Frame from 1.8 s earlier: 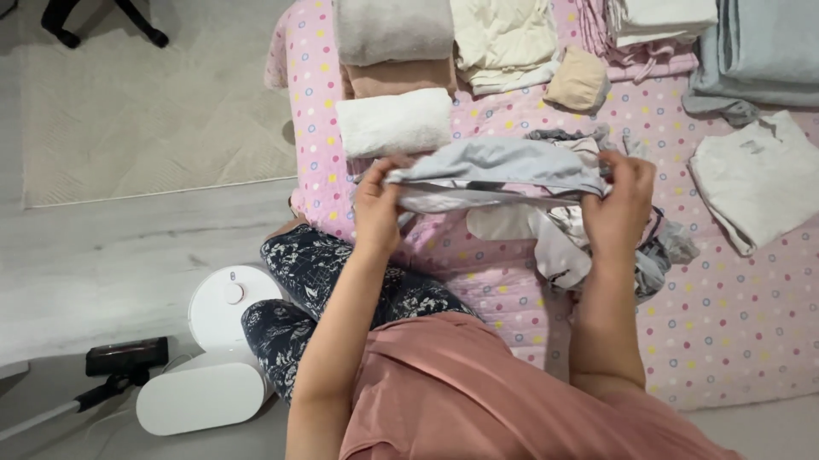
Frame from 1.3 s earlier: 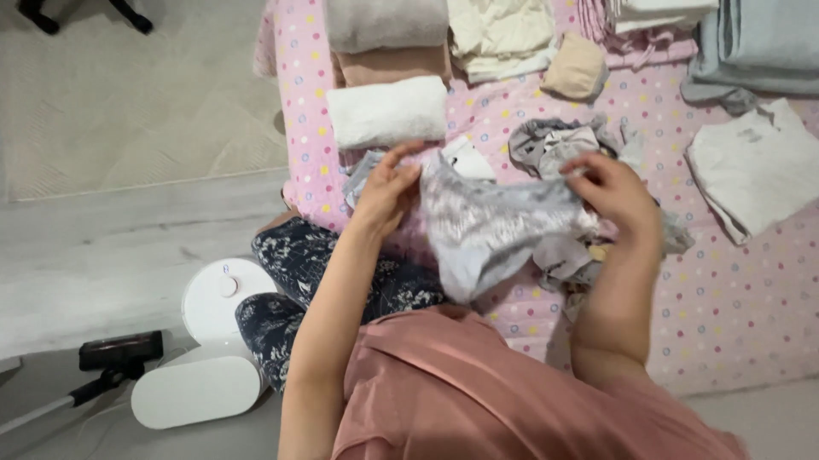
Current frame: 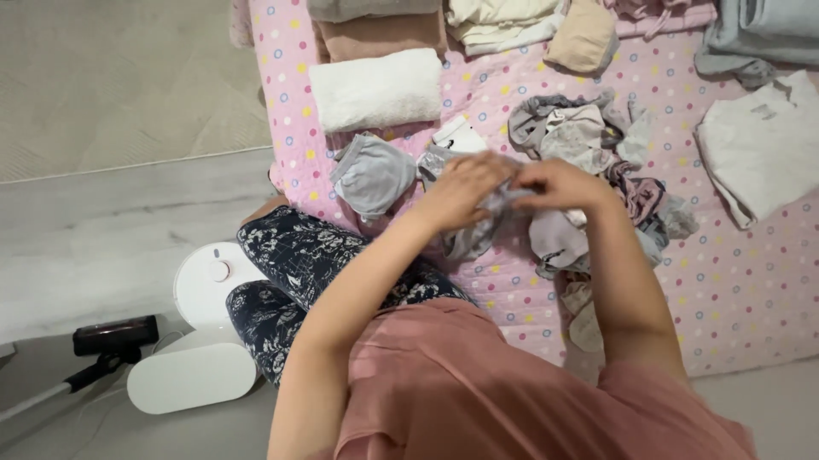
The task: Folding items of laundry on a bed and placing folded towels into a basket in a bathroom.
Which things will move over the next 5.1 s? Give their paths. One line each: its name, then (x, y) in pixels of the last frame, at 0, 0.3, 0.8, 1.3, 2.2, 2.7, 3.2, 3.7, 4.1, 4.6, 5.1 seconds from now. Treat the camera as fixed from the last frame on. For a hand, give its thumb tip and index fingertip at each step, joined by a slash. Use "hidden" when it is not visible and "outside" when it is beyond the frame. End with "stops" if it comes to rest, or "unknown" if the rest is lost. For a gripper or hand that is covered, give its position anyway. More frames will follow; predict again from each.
light blue-grey lace underwear: (486, 215) (510, 183) (526, 203) (464, 184) (443, 172) (464, 168) (483, 169) (457, 170) (468, 162) (424, 185) (367, 177)
left hand: (491, 211)/(509, 170) (427, 165)/(416, 161) (428, 189)/(423, 187) (415, 152)/(413, 146) (401, 151)/(396, 126) (457, 153)/(442, 136) (448, 150)/(460, 151) (382, 175)/(391, 152) (398, 193)/(379, 155) (404, 206)/(399, 187) (360, 180)/(347, 179)
right hand: (519, 207)/(516, 193) (589, 198)/(596, 189) (628, 193)/(626, 184) (494, 199)/(484, 189) (460, 160)/(468, 157) (464, 156)/(473, 154) (517, 142)/(524, 149) (435, 205)/(440, 172) (512, 164)/(496, 145) (469, 173)/(439, 161) (401, 164)/(406, 153)

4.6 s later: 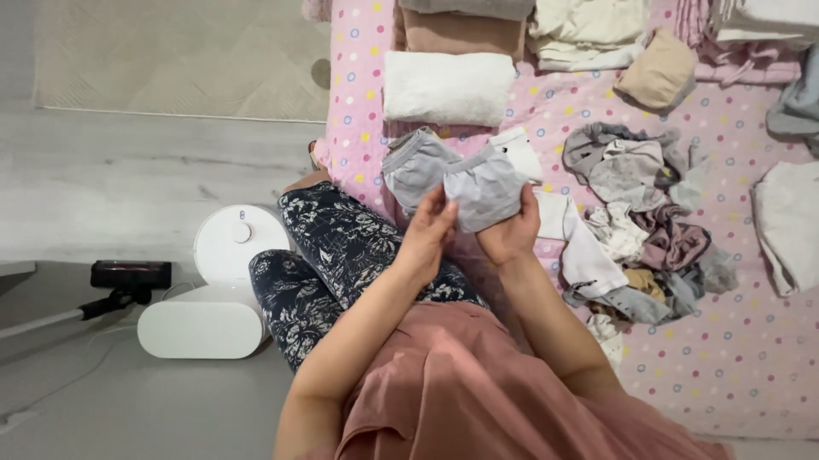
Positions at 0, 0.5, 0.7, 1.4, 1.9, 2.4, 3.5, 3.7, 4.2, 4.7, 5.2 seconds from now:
light blue-grey lace underwear: (485, 189) (425, 170) (424, 166) (417, 158) (419, 172) stops
lilac-grey underwear: (609, 147) (609, 147) (609, 147) (609, 147) (627, 152) (620, 152) (500, 278) (468, 271) (478, 206) (464, 196) (479, 172)
left hand: (453, 206)/(449, 186) (411, 171)/(398, 168) (415, 165)/(395, 161) (456, 185)/(446, 141) (462, 187)/(448, 143) (560, 249)/(572, 189) (502, 261)/(504, 251) (489, 256)/(508, 247) (415, 191)/(409, 187) (409, 102)/(375, 47) (382, 74)/(368, 66)
right hand: (525, 186)/(497, 168) (455, 164)/(461, 154) (460, 169)/(468, 152) (413, 181)/(416, 142) (615, 151)/(624, 138) (729, 161)/(701, 125) (538, 220)/(519, 203) (519, 262)/(498, 252) (538, 267)/(543, 249) (542, 377)/(558, 364) (554, 267)/(546, 257)

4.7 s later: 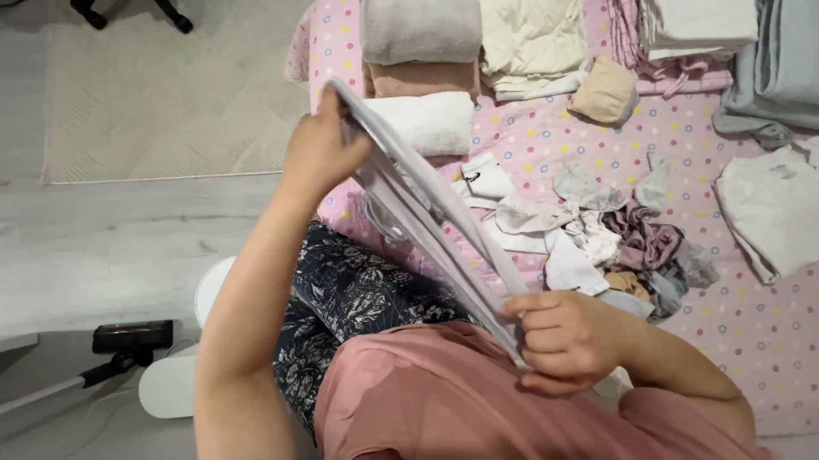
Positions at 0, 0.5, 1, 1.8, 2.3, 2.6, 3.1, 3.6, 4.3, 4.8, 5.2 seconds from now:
lilac-grey underwear: (433, 217) (442, 195) (507, 186) (489, 222) (498, 217) (508, 213) (505, 200) (509, 186) (485, 201) (505, 196) (524, 216)
left hand: (373, 140)/(339, 98) (347, 119)/(334, 114) (382, 127)/(386, 124) (428, 243)/(426, 237) (498, 202)/(505, 202) (503, 183)/(506, 183) (503, 157)/(504, 139) (494, 142)/(497, 135) (446, 242)/(446, 239) (485, 220)/(473, 211) (496, 240)/(498, 227)
right hand: (519, 376)/(531, 361) (520, 272)/(509, 264) (625, 201)/(623, 207) (528, 227)/(528, 223) (536, 191)/(519, 191) (532, 189)/(528, 189) (536, 159)/(538, 158) (523, 135)/(525, 132) (507, 230)/(491, 212) (510, 236)/(506, 218) (546, 242)/(556, 237)

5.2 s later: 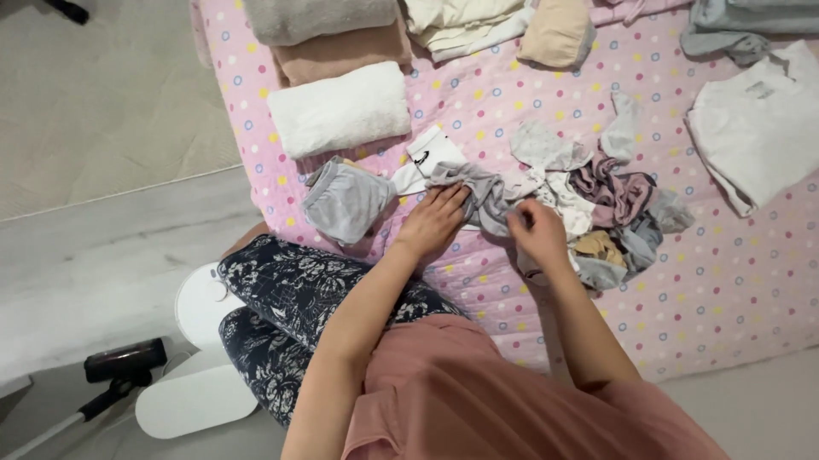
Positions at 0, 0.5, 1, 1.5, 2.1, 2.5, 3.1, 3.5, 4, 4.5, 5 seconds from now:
lilac-grey underwear: (480, 198) (454, 185) (468, 96) (558, 31) (549, 34) stops
pink underwear with grey trim: (614, 192) (614, 192) (614, 192) (614, 192) (614, 192) (615, 193) (446, 212) (430, 206) (419, 259) (418, 274) (419, 273)
left hand: (456, 224)/(458, 209) (445, 215)/(447, 204) (409, 194)/(404, 171) (423, 223)/(426, 208) (424, 222)/(428, 213) (424, 229)/(429, 220) (440, 237)/(433, 190) (352, 186)/(347, 178) (400, 239)/(410, 231) (405, 278)/(397, 259) (344, 266)/(335, 253)
right hand: (510, 217)/(520, 210) (465, 214)/(452, 194) (485, 75)/(480, 74) (567, 29)/(563, 43) (548, 37)/(577, 0) (584, 225)/(607, 205) (454, 257)/(456, 229) (549, 212)/(547, 191) (462, 265)/(464, 253) (466, 268)/(470, 265) (509, 319)/(469, 303)

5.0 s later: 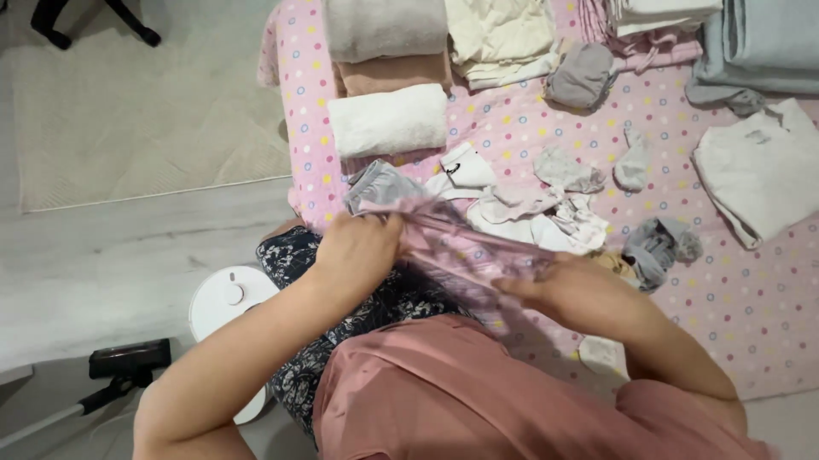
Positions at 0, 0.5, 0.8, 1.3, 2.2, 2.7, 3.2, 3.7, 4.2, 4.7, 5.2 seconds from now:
pink underwear with grey trim: (461, 253) (441, 203) (488, 150) (501, 138) (471, 214) (473, 215) (461, 207) (460, 214) (454, 209) (435, 214) (457, 211)
left hand: (394, 240)/(386, 230) (347, 127)/(339, 131) (394, 140)/(371, 145) (404, 123)/(400, 125) (419, 249)/(417, 231) (417, 241)/(412, 242) (407, 242)/(399, 239) (403, 237)/(399, 234) (396, 248)/(384, 245) (408, 248)/(395, 251) (443, 217)/(441, 218)
right hand: (542, 302)/(505, 285) (528, 294)/(521, 280) (596, 166)/(592, 171) (638, 138)/(639, 139) (514, 186)/(505, 170) (512, 155)/(506, 159) (494, 225)/(483, 220) (500, 255)/(491, 247) (496, 157)/(499, 150) (445, 229)/(453, 213) (475, 202)/(475, 199)

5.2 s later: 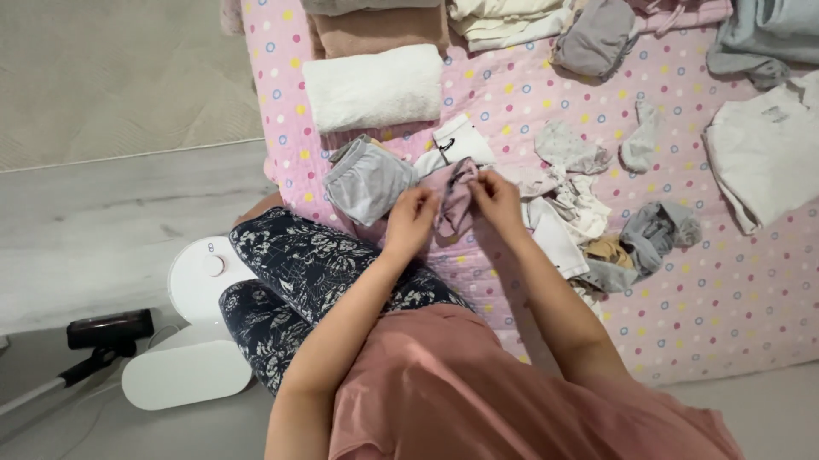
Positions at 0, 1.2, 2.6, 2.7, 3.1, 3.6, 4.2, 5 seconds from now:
pink underwear with grey trim: (453, 198) (619, 13) (593, 49) stops
pale blue lace underwear: (658, 234) (658, 234) (660, 229) (659, 222) (668, 205) (470, 199) (432, 193) (401, 269)
left hand: (437, 202)/(434, 201) (420, 221)/(426, 213) (410, 225)/(418, 226) (409, 226)/(418, 228) (445, 248)/(452, 223) (422, 198)/(421, 190) (422, 178)/(426, 155) (364, 230)/(326, 205)
right hand: (471, 183)/(471, 180) (652, 20)/(634, 4) (662, 237)/(668, 236) (634, 249)/(646, 240) (732, 211)/(691, 192) (516, 201)/(522, 197) (445, 262)/(452, 250) (409, 199)/(418, 160)

